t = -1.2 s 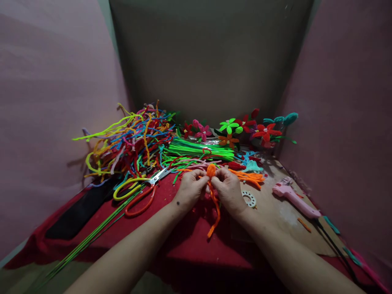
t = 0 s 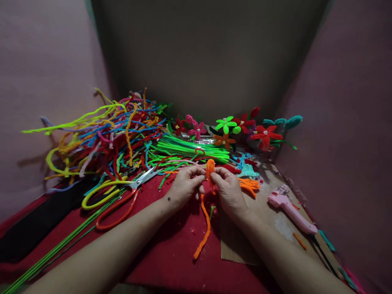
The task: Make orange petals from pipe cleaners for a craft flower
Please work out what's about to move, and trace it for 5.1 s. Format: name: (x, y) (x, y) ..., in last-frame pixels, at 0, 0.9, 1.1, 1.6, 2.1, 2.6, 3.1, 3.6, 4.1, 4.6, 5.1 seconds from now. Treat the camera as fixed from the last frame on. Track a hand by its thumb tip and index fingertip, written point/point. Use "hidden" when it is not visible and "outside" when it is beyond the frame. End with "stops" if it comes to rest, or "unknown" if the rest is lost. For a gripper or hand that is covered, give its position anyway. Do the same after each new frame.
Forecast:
orange pipe cleaner petal: (210, 168) (209, 173) (207, 174) (208, 177) (204, 176) (203, 174) (205, 175) (204, 177) (204, 180) (200, 188) (202, 187)
left hand: (209, 176)/(208, 177) (205, 181)/(204, 181) (201, 185)/(204, 187) (201, 188)/(202, 189) (207, 181)/(209, 182) (208, 178)/(207, 180) (209, 180)/(207, 184) (206, 184)/(207, 184) (206, 182)/(207, 178) (202, 180)/(200, 185) (201, 189)/(201, 194)
right hand: (210, 173)/(209, 174) (207, 183)/(206, 183) (205, 183)/(207, 186) (204, 186)/(204, 187) (205, 184)/(207, 193) (206, 183)/(206, 186) (206, 185)/(206, 187) (205, 189)/(206, 190) (203, 191)/(207, 195) (203, 198)/(205, 199) (200, 199)/(202, 199)

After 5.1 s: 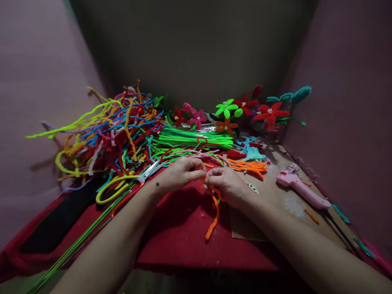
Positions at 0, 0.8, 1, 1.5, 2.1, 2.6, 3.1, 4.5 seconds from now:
orange pipe cleaner petal: (206, 173) (204, 170) (202, 169) (207, 165) (211, 160) (212, 160) (212, 163) (207, 167)
left hand: (205, 174)/(206, 179) (207, 167)/(205, 171) (206, 171)/(203, 175) (208, 167)/(207, 168) (206, 169)/(210, 171) (209, 168)/(209, 171) (213, 168)/(214, 167) (209, 173)/(210, 173)
right hand: (206, 184)/(207, 185) (204, 176)/(208, 179) (202, 177)/(205, 183) (207, 171)/(210, 174) (211, 169)/(215, 168) (213, 166)/(212, 168) (214, 171)/(212, 176) (208, 177)/(213, 182)

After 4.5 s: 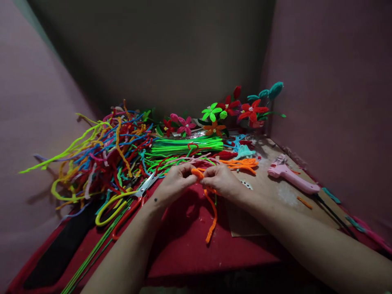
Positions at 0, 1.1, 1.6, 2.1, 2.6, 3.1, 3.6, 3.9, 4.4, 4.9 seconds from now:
orange pipe cleaner petal: (198, 173) (199, 171) (199, 179) (199, 182) (201, 177) (201, 179) (201, 178) (200, 182) stops
left hand: (200, 178)/(202, 179) (204, 173)/(202, 174) (200, 170)/(198, 176) (199, 174)/(196, 177) (200, 167)/(197, 178) (203, 168)/(201, 177) (205, 172)/(200, 182) (202, 170)/(200, 180) (198, 177)/(198, 178) (200, 174)/(197, 180)
right hand: (201, 183)/(206, 186) (202, 184)/(208, 187) (199, 187)/(209, 190) (199, 191)/(210, 191) (202, 187)/(211, 188) (202, 187)/(211, 188) (200, 188)/(211, 190) (200, 190)/(210, 192) (201, 193)/(211, 192) (199, 193)/(210, 195)

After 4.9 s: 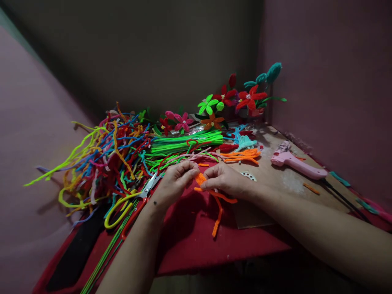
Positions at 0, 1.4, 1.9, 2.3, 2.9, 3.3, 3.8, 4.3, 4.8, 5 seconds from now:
orange pipe cleaner petal: (200, 180) (198, 190) (202, 171) (203, 172) (204, 171) (208, 162) (213, 155) (216, 153) (217, 152) (213, 156)
left hand: (200, 170)/(198, 176) (200, 180)/(202, 190) (205, 172)/(203, 175) (206, 169)/(204, 174) (204, 163)/(204, 171) (208, 170)/(205, 171) (212, 167)/(209, 165) (220, 174)/(214, 180) (215, 174)/(209, 167) (215, 173)/(209, 164)
right hand: (201, 189)/(212, 189) (203, 192)/(208, 196) (204, 181)/(213, 183) (203, 182)/(213, 182) (204, 179)/(214, 180) (206, 170)/(210, 174) (210, 160)/(209, 161) (212, 158)/(213, 162) (214, 157)/(218, 165) (209, 163)/(209, 166)

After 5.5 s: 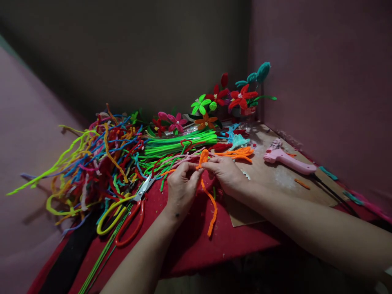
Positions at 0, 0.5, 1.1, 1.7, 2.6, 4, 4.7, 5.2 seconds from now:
left hand: (202, 170)/(201, 169) (204, 168)/(205, 168) (200, 172)/(200, 176) (201, 172)/(201, 176) (202, 170)/(204, 172) (206, 174)/(202, 183) (205, 170)/(204, 177) (206, 170)/(207, 180)
right hand: (203, 166)/(209, 173) (207, 161)/(210, 167) (203, 167)/(200, 167) (203, 167)/(211, 169) (204, 165)/(209, 166) (204, 166)/(208, 170) (203, 158)/(209, 167) (201, 158)/(204, 168)

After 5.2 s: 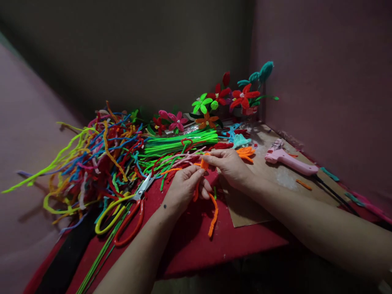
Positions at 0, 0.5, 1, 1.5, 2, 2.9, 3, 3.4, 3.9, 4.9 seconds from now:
orange pipe cleaner petal: (205, 162) (206, 161) (207, 162) (210, 157) (212, 155) (189, 149) (199, 145) (234, 144) (238, 150) hidden
left hand: (208, 169)/(208, 179) (205, 173)/(207, 181) (207, 175)/(209, 183) (204, 171)/(207, 181) (209, 175)/(207, 179) (189, 161)/(190, 161) (196, 155)/(196, 157) (233, 148)/(233, 151) (236, 158)/(234, 155) (235, 163)/(231, 158)
right hand: (203, 158)/(205, 167) (200, 167)/(201, 171) (200, 163)/(208, 173) (207, 150)/(210, 159) (204, 164)/(207, 162) (197, 175)/(197, 178) (186, 211)/(196, 209) (184, 220)/(196, 215) (183, 218)/(195, 213) (184, 214)/(196, 210)

